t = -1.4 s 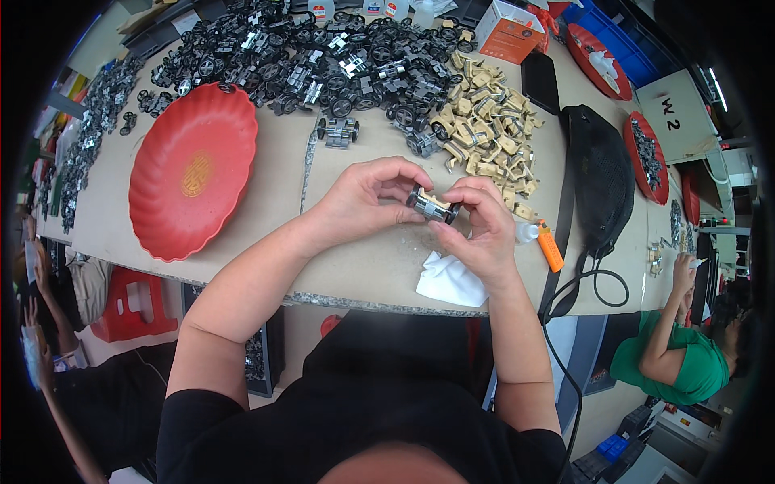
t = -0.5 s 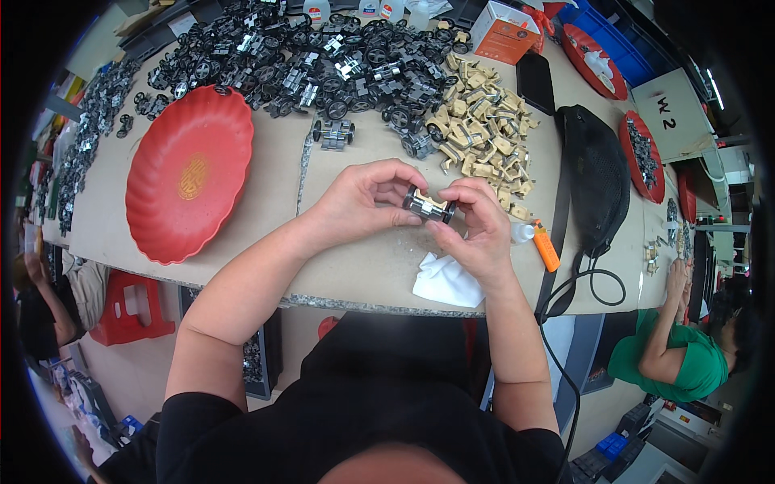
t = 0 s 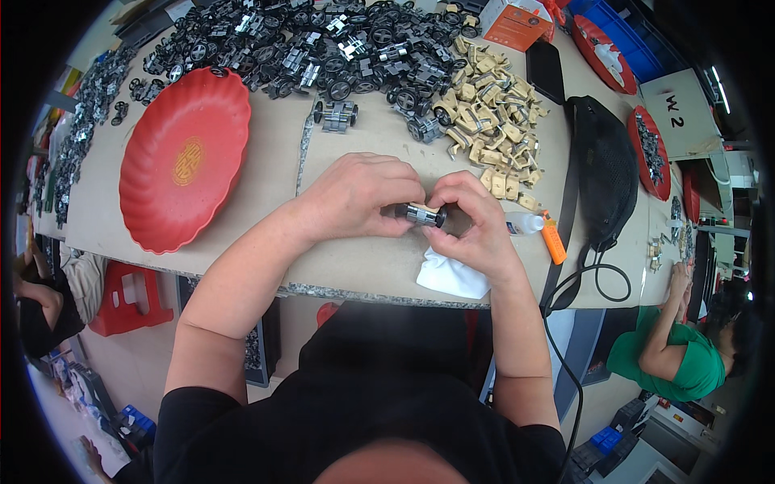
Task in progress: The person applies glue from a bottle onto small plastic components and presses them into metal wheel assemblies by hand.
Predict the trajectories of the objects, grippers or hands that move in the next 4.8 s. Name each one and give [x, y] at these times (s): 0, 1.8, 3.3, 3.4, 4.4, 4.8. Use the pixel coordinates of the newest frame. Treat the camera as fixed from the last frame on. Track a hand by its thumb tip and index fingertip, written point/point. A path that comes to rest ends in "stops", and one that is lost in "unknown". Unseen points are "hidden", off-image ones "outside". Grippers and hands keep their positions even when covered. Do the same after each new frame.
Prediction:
wheel assembly with tan plastic piece: [421, 214] [438, 188] hidden hidden [181, 173] [205, 172]
left hand: [407, 220]/[414, 201] [408, 207]/[433, 204] [384, 162]/[406, 157] [386, 162]/[408, 156] [187, 176]/[179, 152] [403, 148]/[418, 128]
right hand: [431, 231]/[436, 208] [429, 217]/[443, 208] [510, 336]/[516, 331] [511, 336]/[518, 331] [515, 251]/[526, 235] [516, 232]/[537, 214]

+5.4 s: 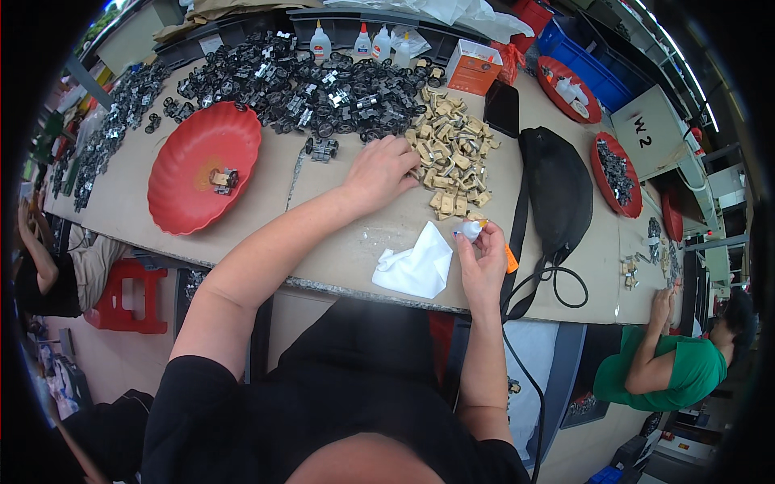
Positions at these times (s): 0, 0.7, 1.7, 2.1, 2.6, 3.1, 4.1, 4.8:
glue bottle with yellow nozzle: [471, 230] [481, 196] [443, 191] [441, 193] [439, 194] stops
small tan plastic component: hidden [406, 181] [405, 203] stops
left hand: [414, 184]/[416, 168] [411, 192]/[413, 180] [403, 212]/[417, 195] stops
right hand: [462, 238]/[476, 225] [496, 203]/[488, 188] [465, 202]/[470, 194] [455, 212]/[467, 200] [449, 216]/[466, 203] [444, 219]/[462, 205] [436, 223]/[458, 208] [436, 223]/[457, 209]

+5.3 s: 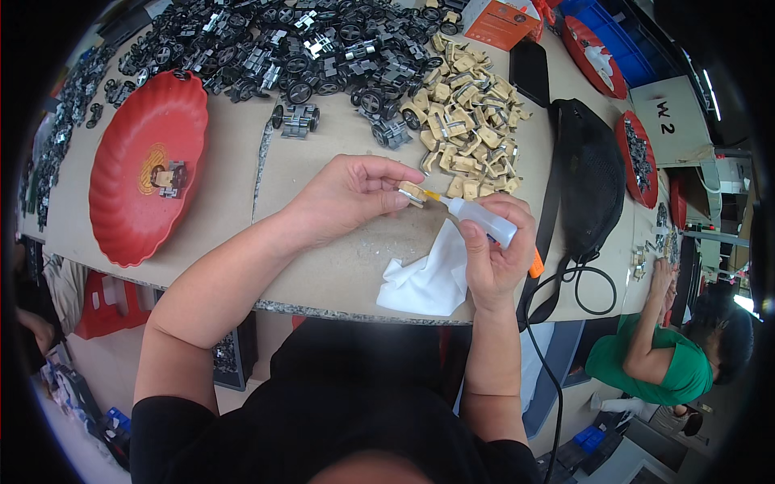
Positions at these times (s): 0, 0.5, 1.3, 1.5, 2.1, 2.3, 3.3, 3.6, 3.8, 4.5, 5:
glue bottle with yellow nozzle: [482, 220] [482, 220] [510, 203] [496, 206] [491, 207] [490, 207] [558, 195] [543, 174] stops
small tan plastic component: [412, 192] [410, 190] [417, 194] [416, 191] [416, 192] [416, 193] [413, 190] [417, 192] [419, 193] [419, 191] [463, 160]
left hand: [408, 203]/[423, 183] [407, 204]/[423, 180] [409, 200]/[424, 182] [408, 198]/[418, 182] [413, 201]/[422, 182] [412, 202]/[421, 183] [407, 199]/[417, 180] [411, 202]/[420, 183] [411, 203]/[421, 183] [414, 195]/[427, 178] [381, 160]/[384, 148]
right hand: [459, 224]/[490, 209] [459, 223]/[490, 209] [527, 204]/[518, 189] [500, 202]/[504, 189] [486, 205]/[496, 190] [485, 204]/[495, 189] [553, 194]/[571, 187] [538, 170]/[557, 168] [541, 178]/[561, 174] [440, 196]/[427, 186] [481, 177]/[474, 164]

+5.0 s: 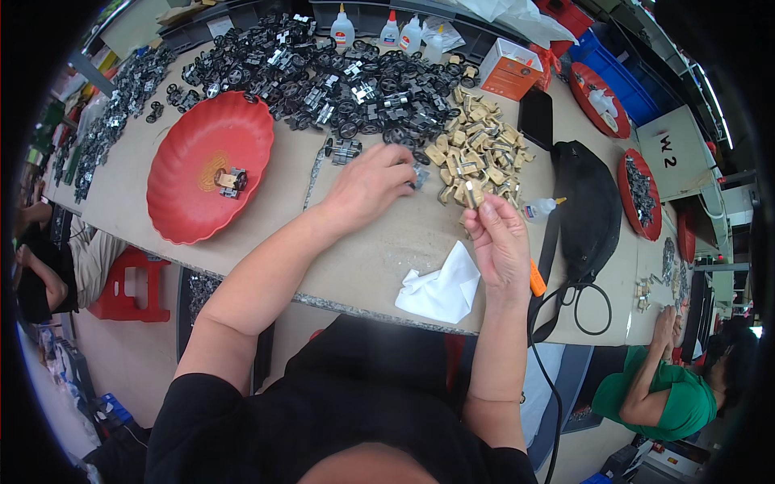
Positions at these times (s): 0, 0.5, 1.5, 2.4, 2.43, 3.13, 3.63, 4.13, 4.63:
small tan plastic component: [473, 194] [459, 189] [460, 198] [456, 194] [456, 194] [461, 192] [447, 199] [442, 210] [430, 218]
black and silver wheel assembly: [415, 177] [434, 217] [429, 234] [434, 232] [434, 233] [430, 235] [426, 215] [424, 218] [422, 223]
left hand: [408, 192]/[411, 182] [423, 201]/[430, 204] [400, 230]/[422, 223] [410, 241]/[439, 231] [410, 244]/[439, 236] [411, 236]/[440, 225] [414, 224]/[425, 192] [415, 227]/[428, 198] [411, 235]/[426, 205]
right hand: [488, 208]/[482, 197] [472, 202]/[467, 192] [475, 213]/[469, 201] [472, 207]/[464, 198] [471, 207]/[463, 199] [476, 204]/[469, 195] [460, 214]/[457, 204] [454, 222]/[450, 214] [446, 224]/[439, 221]

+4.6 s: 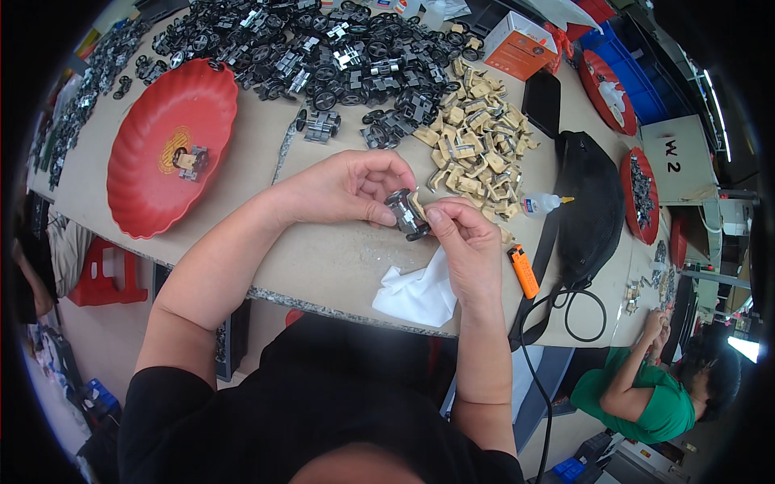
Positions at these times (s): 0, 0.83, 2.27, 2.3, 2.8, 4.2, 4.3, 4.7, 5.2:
small tan plastic component: [417, 206] [411, 217] hidden hidden [396, 220] [399, 236] [399, 237] hidden hidden
black and silver wheel assembly: [407, 214] [399, 222] [401, 225] [402, 223] [398, 230] [398, 244] stops
left hand: [394, 226]/[413, 191] [388, 231]/[408, 201] [390, 231]/[402, 194] [390, 231]/[402, 195] [384, 238]/[397, 207] [387, 256]/[391, 234] stops
right hand: [435, 214]/[427, 210] [422, 223]/[416, 211] [403, 257]/[413, 222] [401, 256]/[412, 222] [407, 252]/[416, 225] [403, 258]/[410, 235] stops

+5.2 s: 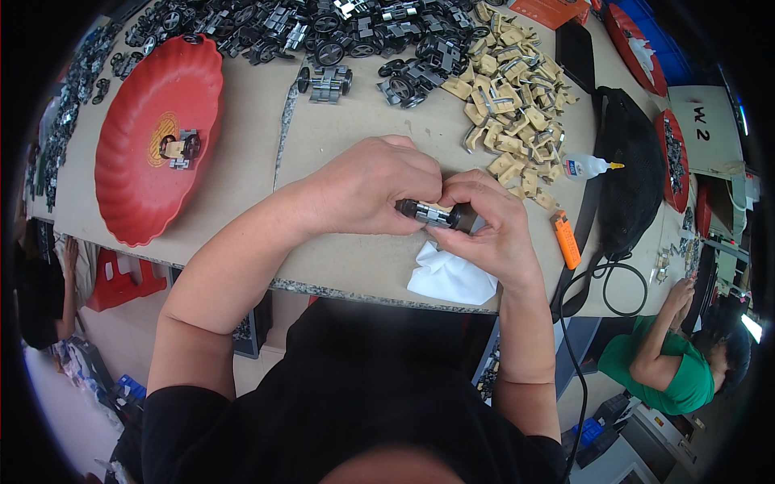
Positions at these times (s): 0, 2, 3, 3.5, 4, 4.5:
small tan plastic component: hidden hidden [453, 159] [452, 179] [438, 189] [434, 200]
black and silver wheel assembly: [431, 213] [432, 214] [451, 170] [455, 178] [440, 185] [437, 193]
right hand: [436, 230]/[445, 204] [435, 230]/[445, 204] [461, 170]/[449, 151] [462, 182]/[455, 151] [450, 187]/[446, 169] [444, 199]/[440, 179]

